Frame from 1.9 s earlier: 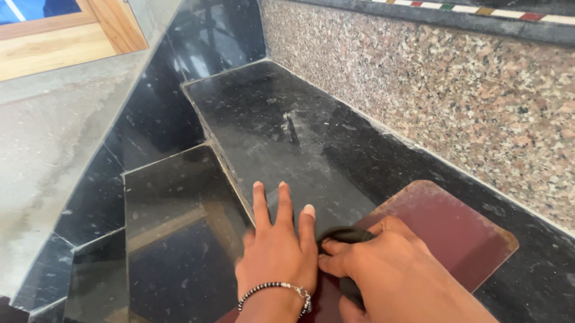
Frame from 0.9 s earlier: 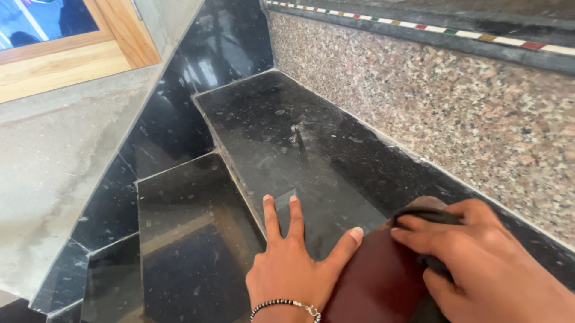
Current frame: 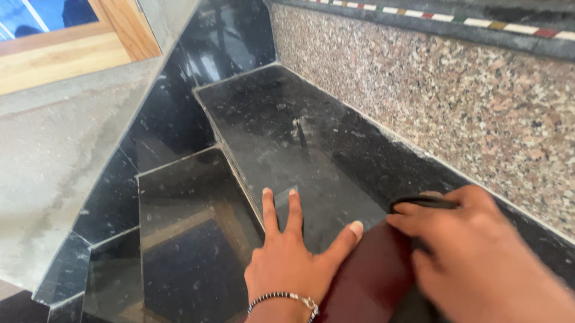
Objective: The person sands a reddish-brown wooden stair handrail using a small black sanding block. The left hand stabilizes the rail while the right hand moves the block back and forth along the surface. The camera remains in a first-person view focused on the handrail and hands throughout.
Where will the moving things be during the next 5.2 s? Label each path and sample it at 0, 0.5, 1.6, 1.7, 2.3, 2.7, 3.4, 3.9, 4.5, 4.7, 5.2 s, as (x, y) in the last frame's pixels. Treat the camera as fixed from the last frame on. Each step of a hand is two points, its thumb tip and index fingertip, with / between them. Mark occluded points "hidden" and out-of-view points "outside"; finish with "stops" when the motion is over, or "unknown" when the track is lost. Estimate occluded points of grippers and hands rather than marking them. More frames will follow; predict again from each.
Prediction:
dark sanding cloth: (419, 260) (404, 260) (401, 229) (424, 255) (397, 220) (402, 228) (411, 219) (422, 265) outside outside outside
left hand: (359, 230)/(286, 196) (361, 229)/(287, 195) (360, 234)/(286, 200) (361, 236)/(286, 198) (358, 230)/(286, 195) (357, 233)/(286, 197) (357, 233)/(284, 197) (360, 233)/(287, 195) (353, 222)/(279, 186) (350, 224)/(277, 185) (343, 229)/(278, 187)
right hand: (432, 254)/(400, 221) (406, 264)/(378, 232) (394, 278)/(371, 242) (446, 271)/(414, 240) (402, 274)/(378, 241) (396, 276)/(373, 243) (401, 265)/(379, 232) (428, 267)/(397, 233) (412, 244)/(394, 220) (410, 238)/(386, 214) (402, 254)/(393, 215)

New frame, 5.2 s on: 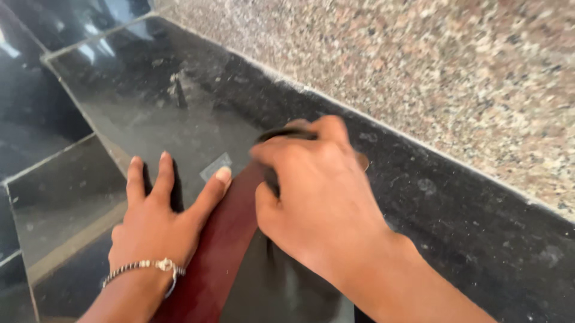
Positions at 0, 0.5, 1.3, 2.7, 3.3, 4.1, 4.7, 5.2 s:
dark sanding cloth: (280, 274) (291, 272) (277, 284) (264, 211) (284, 187) (279, 209) (275, 195) (265, 212)
left hand: (229, 181)/(161, 156) (239, 181)/(166, 157) (235, 182)/(165, 159) (234, 184)/(163, 163) (237, 183)/(165, 164) (247, 178)/(176, 158) (236, 180)/(164, 163) (231, 181)/(159, 164)
right hand: (271, 187)/(261, 154) (284, 179)/(284, 141) (263, 209)/(255, 172) (256, 213)/(253, 161) (282, 200)/(307, 124) (275, 222)/(272, 160) (279, 203)/(267, 160) (273, 214)/(248, 180)

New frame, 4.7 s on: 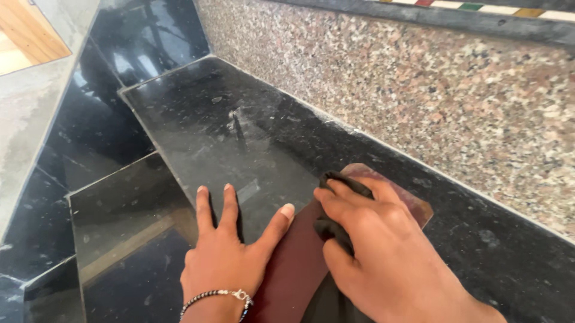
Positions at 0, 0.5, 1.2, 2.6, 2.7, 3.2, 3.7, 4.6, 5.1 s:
dark sanding cloth: (331, 233) (321, 250) (409, 198) (344, 272) (347, 272) (333, 276) (326, 283) (370, 268) (343, 310)
right hand: (335, 242)/(322, 197) (329, 253)/(304, 216) (432, 207)/(394, 156) (348, 213)/(344, 181) (356, 216)/(348, 183) (346, 223)/(337, 190) (334, 234)/(331, 199) (386, 240)/(381, 202) (367, 274)/(354, 232)

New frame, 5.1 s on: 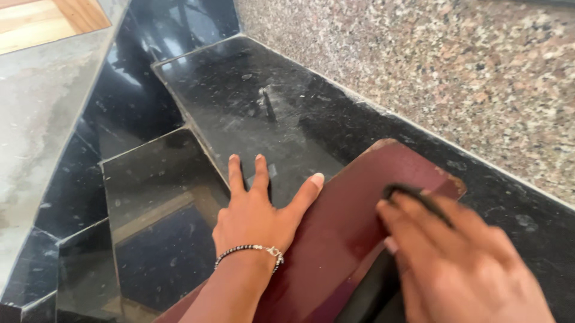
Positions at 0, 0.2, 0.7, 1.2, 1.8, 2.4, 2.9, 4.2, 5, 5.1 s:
dark sanding cloth: (377, 283) (373, 291) (375, 286) (375, 269) (385, 278) (387, 277) (385, 280) (392, 268) (391, 278) (389, 280)
right hand: (404, 251)/(394, 209) (390, 260)/(380, 218) (390, 242)/(370, 203) (356, 200)/(375, 167) (367, 187)/(360, 154) (359, 194)/(345, 169) (348, 208)/(327, 182) (393, 168)/(390, 139) (356, 184)/(342, 166) (355, 188)/(339, 172)

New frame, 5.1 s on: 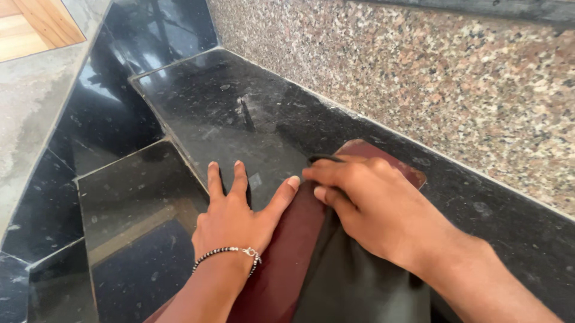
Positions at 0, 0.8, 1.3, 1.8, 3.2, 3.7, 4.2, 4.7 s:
dark sanding cloth: (355, 274) (355, 265) (351, 264) (350, 262) (338, 217) (356, 250) (353, 263) (362, 269)
right hand: (319, 189)/(305, 175) (339, 177)/(337, 151) (347, 164)/(341, 142) (354, 167)/(346, 148) (350, 225)/(327, 170) (351, 174)/(345, 135) (356, 179)/(336, 152) (354, 188)/(326, 167)

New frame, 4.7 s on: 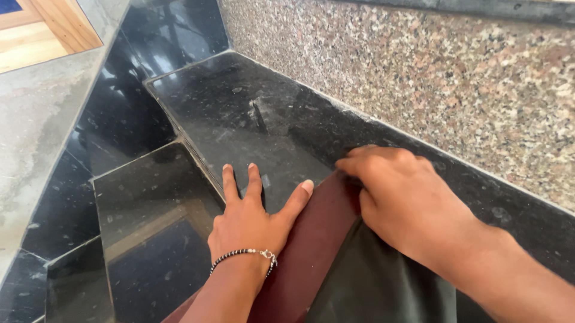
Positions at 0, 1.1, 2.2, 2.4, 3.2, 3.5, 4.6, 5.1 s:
dark sanding cloth: (382, 274) (308, 239) (272, 250) (308, 258) (265, 233) (264, 239) (266, 235) (243, 257)
left hand: (310, 189)/(247, 169) (311, 189)/(248, 168) (221, 258)/(225, 292) (221, 256)/(223, 296) (218, 255)/(223, 301) stops
right hand: (373, 191)/(344, 168) (331, 279)/(303, 252) (316, 285)/(273, 262) (322, 253)/(283, 227) (299, 269)/(260, 241) (298, 278)/(258, 250) (301, 273)/(263, 244) (287, 290)/(247, 265)

